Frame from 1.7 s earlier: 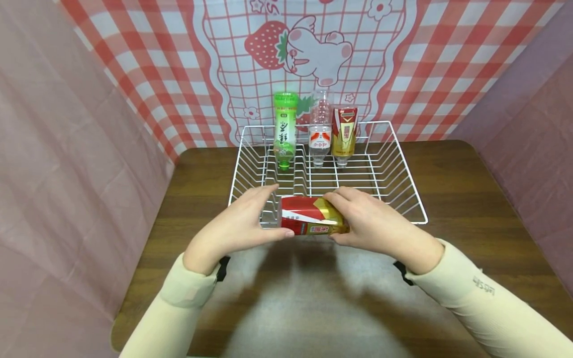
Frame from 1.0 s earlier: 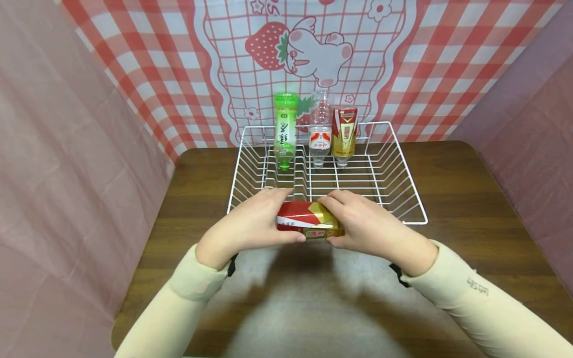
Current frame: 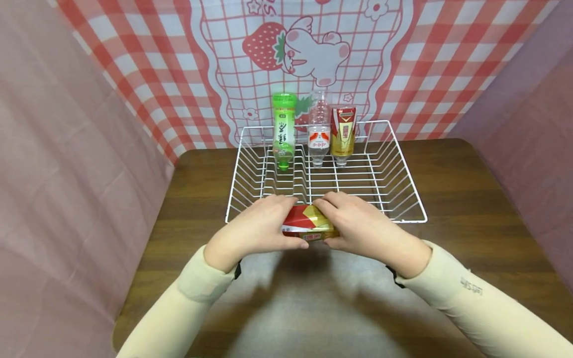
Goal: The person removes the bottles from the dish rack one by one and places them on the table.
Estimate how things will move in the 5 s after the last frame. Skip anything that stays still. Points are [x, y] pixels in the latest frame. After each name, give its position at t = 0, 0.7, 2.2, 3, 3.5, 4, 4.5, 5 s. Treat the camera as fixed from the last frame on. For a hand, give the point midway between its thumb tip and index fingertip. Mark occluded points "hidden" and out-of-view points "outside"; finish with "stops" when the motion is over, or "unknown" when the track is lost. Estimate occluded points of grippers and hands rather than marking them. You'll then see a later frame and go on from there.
red and gold plastic bottle: [310, 221] [308, 221] [300, 220] [295, 213] [288, 208] [287, 204] [285, 202] [280, 196]
left hand: [308, 228] [306, 228] [296, 230] [288, 224] [280, 219] [281, 217] [280, 213] [277, 208]
right hand: [323, 222] [321, 222] [319, 218] [333, 206] [344, 201] [351, 201] [357, 203] [360, 201]

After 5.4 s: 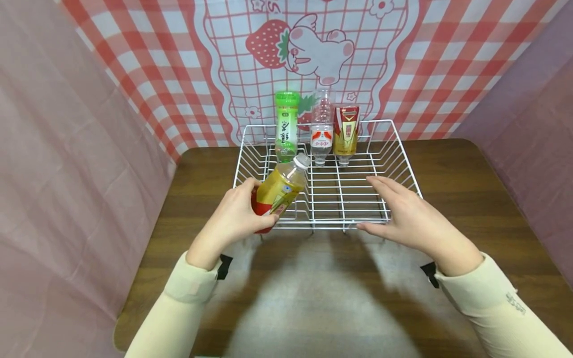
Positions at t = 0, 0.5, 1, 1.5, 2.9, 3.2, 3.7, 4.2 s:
red and gold plastic bottle: [278, 191] [275, 189] [270, 185] [264, 181] [246, 174] [241, 171] [227, 167] [212, 165]
left hand: [277, 203] [273, 201] [270, 198] [264, 195] [249, 185] [246, 183] [234, 177] [220, 174]
right hand: [368, 202] [374, 202] [385, 204] [393, 204] [412, 206] stops

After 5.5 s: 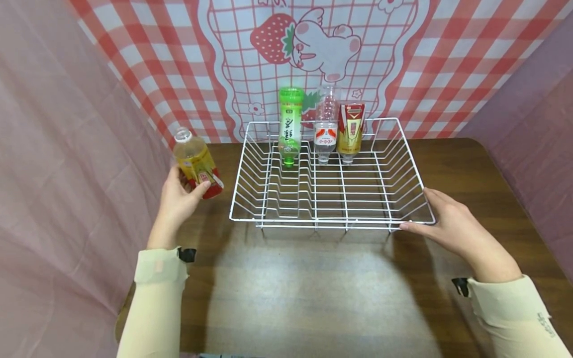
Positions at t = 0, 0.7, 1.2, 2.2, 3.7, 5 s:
red and gold plastic bottle: [198, 165] [199, 171] [201, 174] [206, 181] stops
left hand: [206, 173] [207, 179] [208, 181] [213, 188] [212, 191] [195, 180]

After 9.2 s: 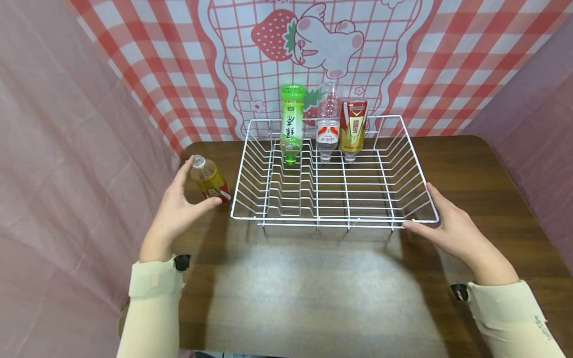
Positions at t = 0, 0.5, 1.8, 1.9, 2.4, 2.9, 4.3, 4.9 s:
left hand: [214, 177] [218, 174] [229, 169] [229, 168] [234, 166] [236, 165] unknown

